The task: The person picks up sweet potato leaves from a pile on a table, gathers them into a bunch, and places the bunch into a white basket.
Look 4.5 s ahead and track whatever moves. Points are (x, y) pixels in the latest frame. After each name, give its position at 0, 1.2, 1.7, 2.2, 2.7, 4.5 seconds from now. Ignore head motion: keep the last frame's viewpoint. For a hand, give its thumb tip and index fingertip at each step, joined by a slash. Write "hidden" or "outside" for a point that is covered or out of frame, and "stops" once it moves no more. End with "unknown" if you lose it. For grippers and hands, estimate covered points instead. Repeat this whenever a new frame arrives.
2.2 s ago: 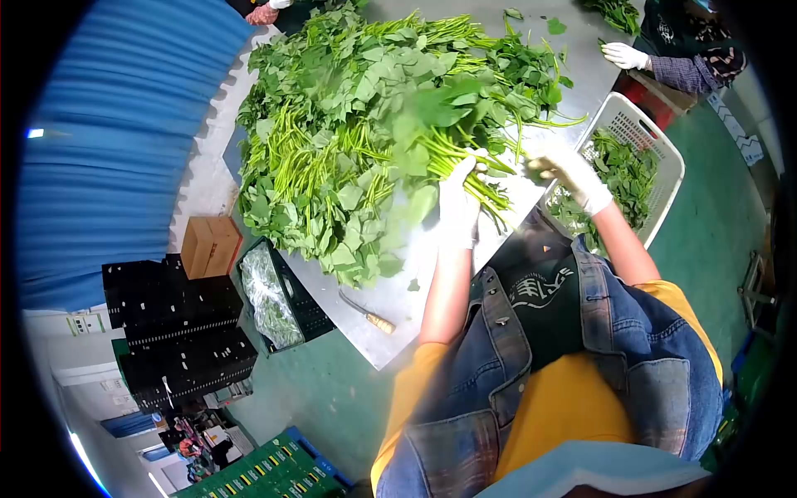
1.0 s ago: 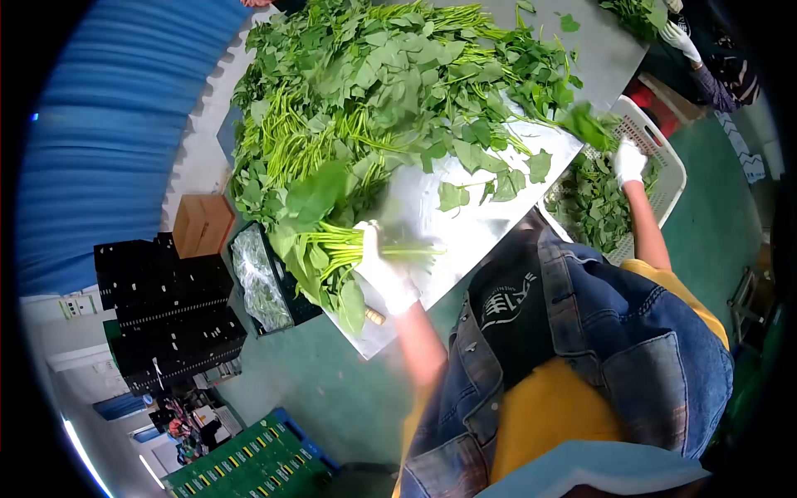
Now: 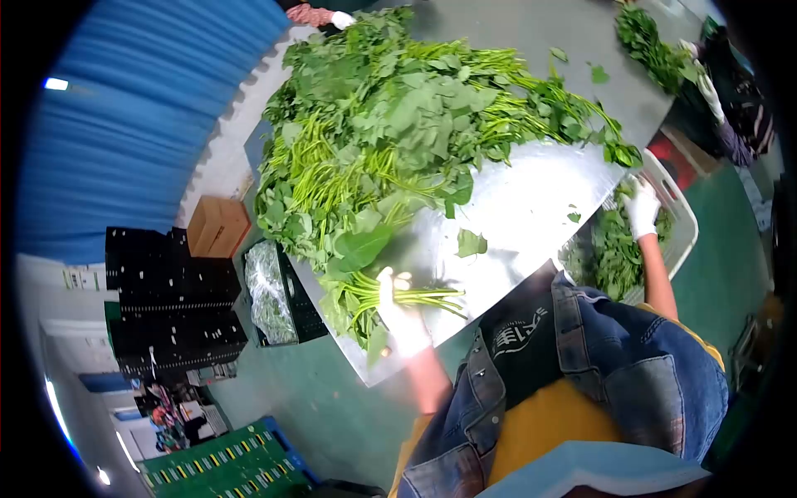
bunch of sweet potato leaves: (367, 289) (380, 354) (389, 315) (366, 299) (380, 307) (464, 238)
large clump of sweet potato leaves: (417, 110) (413, 77) (565, 40) (494, 160) (494, 160) hidden
left hand: (382, 280)/(392, 272) (397, 334)/(401, 327) (411, 299)/(414, 291) (390, 286)/(396, 277) (400, 298)/(407, 291) (504, 238)/(507, 229)
right hand: (624, 198)/(633, 178) (458, 50)/(436, 42) outside (477, 295)/(454, 265) (574, 222)/(573, 203) (540, 252)/(521, 259)

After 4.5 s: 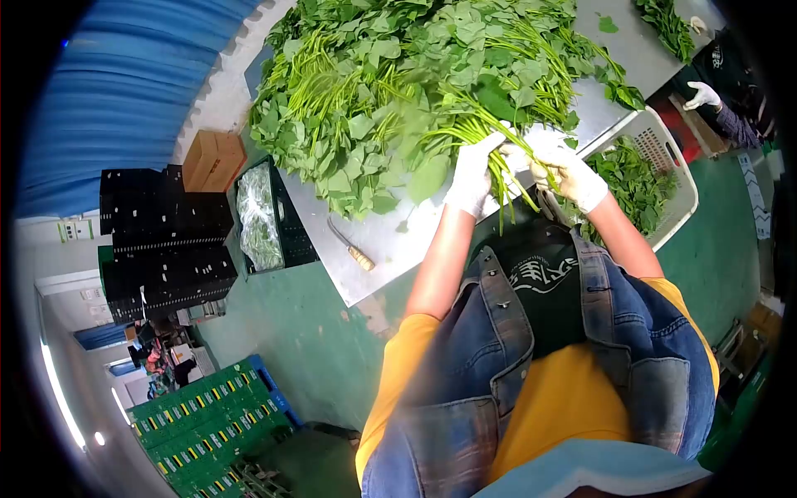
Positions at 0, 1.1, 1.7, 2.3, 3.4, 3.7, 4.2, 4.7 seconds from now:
bunch of sweet potato leaves: (458, 134) (444, 122) (473, 125) (411, 162) (441, 126) (412, 133) (446, 131) (450, 132)
left hand: (500, 137)/(504, 130) (480, 125)/(478, 123) (510, 141)/(509, 134) (446, 153)/(450, 151) (485, 133)/(479, 126) (449, 128)/(446, 124) (490, 137)/(481, 125) (496, 148)/(490, 137)
right hand: (538, 155)/(518, 161) (635, 145)/(621, 132) (533, 131)/(532, 121) (547, 109)/(549, 102) (509, 142)/(507, 132) (606, 110)/(593, 107) (500, 150)/(500, 143) (507, 147)/(503, 148)

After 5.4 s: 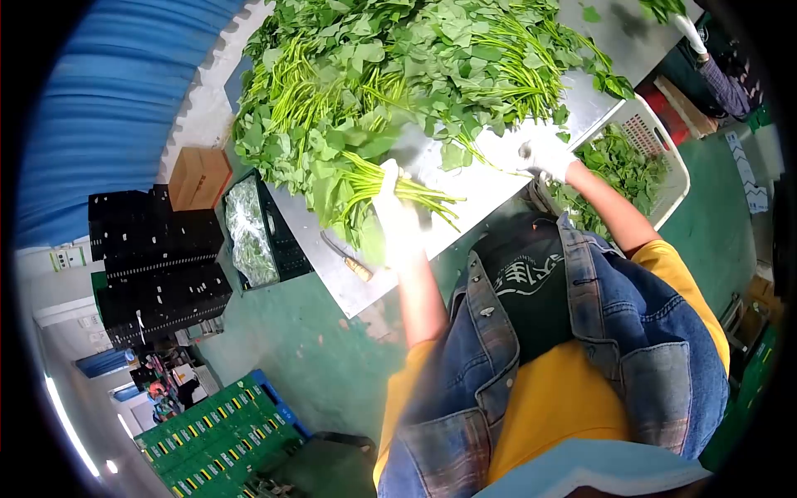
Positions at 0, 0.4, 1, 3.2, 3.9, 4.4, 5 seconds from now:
bunch of sweet potato leaves: (361, 182) (375, 191) (417, 153) (399, 173) (402, 180) (435, 136) (404, 138)
sweet potato leaf stem: hidden hidden hidden hidden (508, 62) (459, 102) hidden
left hand: (391, 165)/(391, 163) (408, 171)/(406, 169) (464, 160)/(457, 152) (452, 162)/(449, 161) (440, 167)/(440, 167) (478, 140)/(473, 132) (445, 129)/(446, 122)
right hand: (522, 161)/(526, 156) (493, 173)/(495, 179) (501, 190)/(500, 175) (610, 119)/(615, 116) (514, 98)/(503, 99) (490, 152)/(489, 157) (624, 113)/(604, 106)

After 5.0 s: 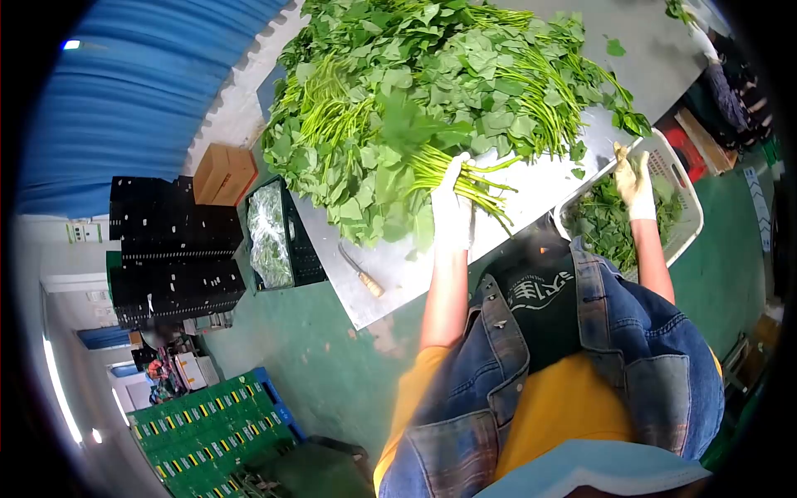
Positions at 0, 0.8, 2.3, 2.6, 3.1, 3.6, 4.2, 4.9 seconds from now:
bunch of sweet potato leaves: (423, 168) (430, 188) (404, 224) (407, 219) (409, 211) (409, 218) (411, 197) (449, 170)
small leafy sprig: hidden hidden (530, 110) (524, 141) (624, 180) hidden hidden hidden
sweet potato leaf stem: hidden hidden hidden hidden hidden (525, 83) (515, 79) (475, 133)
left hand: (462, 163)/(464, 156) (471, 187)/(473, 185) (437, 210)/(440, 210) (441, 205)/(444, 207) (441, 200)/(446, 201) (442, 206)/(445, 206) (448, 187)/(448, 182) (495, 173)/(487, 164)
right hand: (638, 152)/(619, 145) (579, 179)/(575, 177) (554, 113)/(557, 102) (550, 133)/(541, 135) (630, 171)/(634, 160) (549, 103)/(556, 98) (519, 131)/(526, 135) (512, 186)/(515, 184)

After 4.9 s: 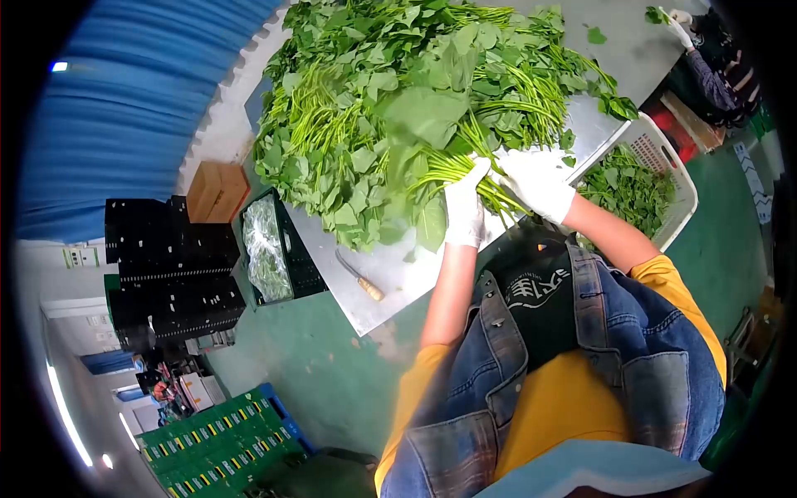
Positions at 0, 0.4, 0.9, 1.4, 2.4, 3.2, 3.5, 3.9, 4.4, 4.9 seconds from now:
bunch of sweet potato leaves: (441, 166) (436, 165) (446, 157) (463, 152) (383, 198) (387, 164) (413, 155) (451, 148) (469, 134) (393, 150)
sweet potato leaf stem: (463, 127) (477, 135) (485, 111) hidden hidden hidden hidden hidden hidden hidden
sweet potato leaf stem: hidden hidden hidden hidden (484, 108) (413, 132) (437, 129) hidden hidden hidden
left hand: (487, 165)/(477, 157) (473, 166)/(468, 159) (487, 172)/(478, 162) (501, 176)/(503, 159) (414, 189)/(408, 184) (429, 169)/(418, 162) (455, 168)/(439, 158) (492, 167)/(482, 158) (511, 156)/(496, 139) (434, 158)/(430, 151)
right hand: (504, 177)/(508, 174) (523, 157)/(528, 161) (496, 167)/(492, 170) (535, 176)/(527, 169) (530, 130)/(525, 135) (504, 200)/(508, 199) (501, 192)/(491, 190) (512, 175)/(499, 177) (547, 158)/(537, 160) (614, 133)/(592, 140)

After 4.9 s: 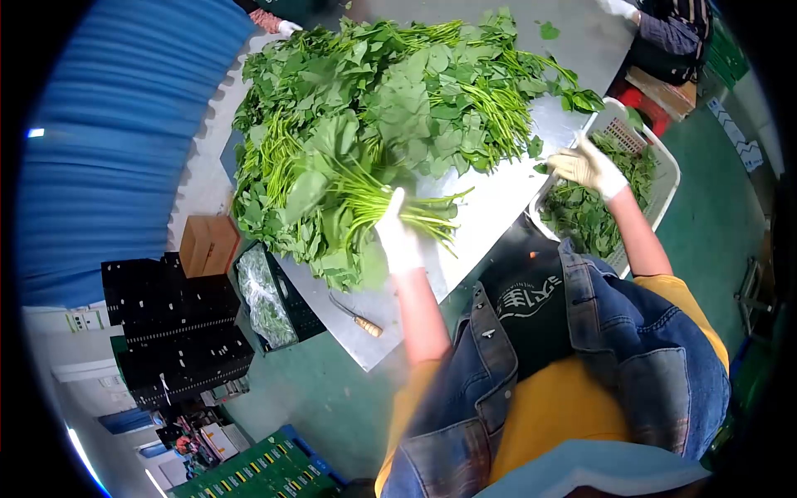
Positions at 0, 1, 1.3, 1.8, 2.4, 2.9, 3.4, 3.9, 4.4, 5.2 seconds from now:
bunch of sweet potato leaves: (361, 195) (361, 202) (376, 205) (386, 199) (397, 199) (420, 187) (372, 205) (355, 224) (375, 212) (392, 195)
sweet potato leaf stem: hidden (443, 63) (401, 106) (398, 167) (409, 172) hidden hidden hidden hidden hidden
sweet potato leaf stem: hidden hidden hidden hidden hidden hidden hidden (464, 91) (449, 95) (416, 138)
left hand: (402, 196)/(397, 189) (395, 207)/(392, 196) (409, 201)/(406, 194) (422, 200)/(412, 195) (439, 202)/(427, 197) (468, 200)/(457, 184) (413, 208)/(407, 199) (385, 222)/(381, 211) (409, 207)/(400, 200) (438, 194)/(424, 187)
right hand: (579, 132)/(557, 143) (475, 100)/(477, 91) (464, 146)/(463, 141) (466, 206)/(461, 201) (495, 184)/(487, 183) (484, 176)/(476, 170) (560, 123)/(543, 124) (503, 101)/(508, 96) (478, 156)/(481, 150) (466, 198)/(465, 192)

